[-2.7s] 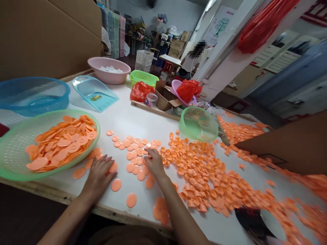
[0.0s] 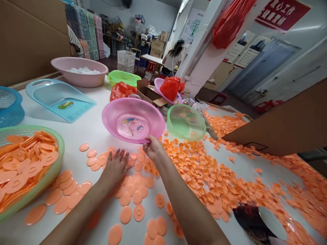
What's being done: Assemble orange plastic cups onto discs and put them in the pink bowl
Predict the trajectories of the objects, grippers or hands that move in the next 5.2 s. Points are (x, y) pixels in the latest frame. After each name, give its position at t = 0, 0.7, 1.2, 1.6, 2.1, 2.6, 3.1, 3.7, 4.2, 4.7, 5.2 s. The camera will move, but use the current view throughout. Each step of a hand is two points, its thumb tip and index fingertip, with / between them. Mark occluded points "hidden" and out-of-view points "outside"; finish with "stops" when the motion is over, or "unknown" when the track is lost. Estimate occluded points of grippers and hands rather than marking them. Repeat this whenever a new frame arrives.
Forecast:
left hand: (130, 165)/(131, 154) (139, 162)/(139, 162) (141, 161)/(139, 166) (133, 153)/(135, 152) (133, 154)/(136, 155) (143, 153)/(141, 157) (120, 149)/(121, 147) (119, 145)/(120, 146) (112, 170)/(114, 164) (97, 165)/(97, 165) (102, 157)/(104, 156)
right hand: (146, 135)/(149, 138) (156, 161)/(156, 157) (149, 163)/(149, 168) (149, 146)/(148, 146) (142, 146)/(142, 146) (149, 148)/(146, 148) (131, 150)/(128, 148) (127, 158)/(125, 157) (126, 160)/(124, 162) (122, 162)/(122, 162) (132, 165)/(125, 162)

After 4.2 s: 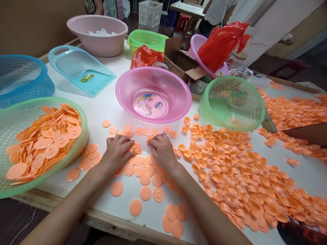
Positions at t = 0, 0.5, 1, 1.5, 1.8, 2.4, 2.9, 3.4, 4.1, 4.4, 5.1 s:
left hand: (133, 150)/(135, 145) (119, 143)/(119, 144) (123, 136)/(125, 136) (126, 135)/(125, 138) (119, 131)/(122, 131) (119, 128)/(119, 134) (119, 143)/(118, 144) (119, 148)/(120, 152) (141, 192)/(152, 177) (145, 195)/(155, 178) (174, 150)/(179, 139)
right hand: (147, 143)/(145, 145) (143, 144)/(143, 144) (153, 148)/(146, 145) (146, 140)/(144, 146) (132, 130)/(129, 131) (137, 129)/(135, 129) (149, 149)/(148, 152) (159, 161)/(155, 158) (173, 175)/(168, 176) (171, 172)/(171, 173) (185, 155)/(183, 158)

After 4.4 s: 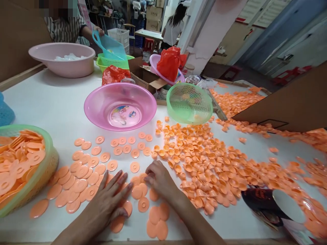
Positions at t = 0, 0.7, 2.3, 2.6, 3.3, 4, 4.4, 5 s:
small orange plastic cup: hidden hidden (149, 149) (141, 138) (118, 111) stops
small orange plastic cup: hidden hidden hidden hidden (138, 144) (139, 147) (137, 145) (123, 128)
left hand: (126, 206)/(133, 184) (150, 153)/(153, 142) (145, 145)/(147, 150) unknown
right hand: (149, 174)/(148, 175) (160, 155)/(158, 158) (153, 148)/(150, 151) (168, 145)/(167, 148) (140, 146)/(138, 152) (141, 147)/(137, 152) (137, 149)/(136, 153) (147, 146)/(145, 150)

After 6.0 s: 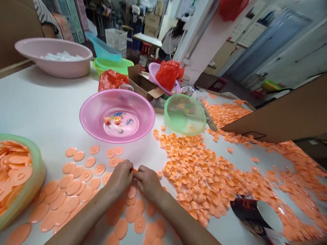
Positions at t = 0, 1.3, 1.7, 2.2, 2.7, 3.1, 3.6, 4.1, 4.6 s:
small orange plastic cup: (134, 171) (127, 120) stops
small orange plastic cup: hidden (136, 157) (135, 157) (133, 131) (123, 124) stops
small orange plastic cup: hidden hidden hidden hidden (138, 164) (140, 163) (138, 165) (135, 166) (115, 106)
left hand: (130, 169)/(131, 175) (134, 159)/(135, 159) (135, 154)/(136, 157) (129, 135)/(131, 134) (131, 165)/(132, 168) (135, 167)/(134, 168) (133, 167)/(133, 171) (135, 163)/(137, 167) (118, 115)/(116, 110)
right hand: (136, 172)/(134, 178) (139, 159)/(135, 163) (138, 159)/(134, 163) (161, 151)/(154, 150) (138, 165)/(137, 167) (141, 165)/(138, 167) (140, 168)/(137, 174) (137, 170)/(135, 173) (163, 176)/(156, 177)

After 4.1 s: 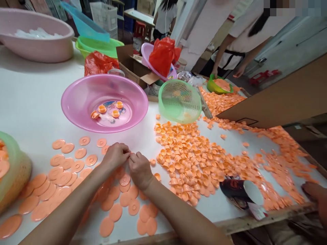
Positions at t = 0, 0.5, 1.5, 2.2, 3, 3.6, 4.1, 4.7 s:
small orange plastic cup: (130, 155) (102, 93) (127, 109) stops
small orange plastic cup: hidden hidden (135, 159) (134, 159) (116, 103) stops
small orange plastic cup: hidden hidden hidden hidden (139, 173) (139, 173) (97, 91) (113, 108)
left hand: (128, 153)/(130, 156) (102, 100)/(100, 95) (132, 161)/(131, 162) (130, 158)/(132, 159) (132, 177)/(134, 179) (135, 176)/(137, 179) (97, 126)/(100, 128) (133, 159)/(137, 162)
right hand: (131, 159)/(128, 162) (156, 163)/(149, 164) (138, 160)/(134, 163) (140, 160)/(136, 163) (138, 179)/(137, 187) (139, 182)/(136, 187) (163, 151)/(162, 153) (145, 156)/(142, 159)

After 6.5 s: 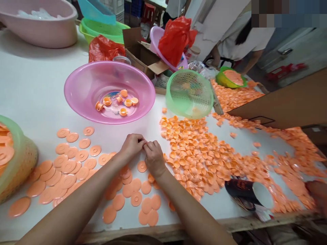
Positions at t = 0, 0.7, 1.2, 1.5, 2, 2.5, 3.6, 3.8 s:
small orange plastic cup: (145, 143) (128, 95) (128, 95) (128, 95) hidden hidden hidden hidden
small orange plastic cup: hidden (156, 155) (145, 162) (146, 162) (131, 113) (130, 94) stops
small orange plastic cup: hidden hidden hidden hidden hidden (168, 164) (141, 149) (142, 150)
left hand: (145, 141)/(146, 145) (133, 151)/(135, 144) (141, 162)/(145, 163) (142, 162)/(146, 164) (121, 124)/(125, 120) (124, 156)/(127, 154) (140, 146)/(139, 150) (139, 147)/(139, 150)
right hand: (147, 147)/(141, 150) (158, 160)/(154, 162) (146, 167)/(142, 170) (146, 168)/(143, 170) (174, 158)/(171, 154) (167, 153)/(164, 154) (144, 151)/(139, 154) (148, 151)/(144, 151)

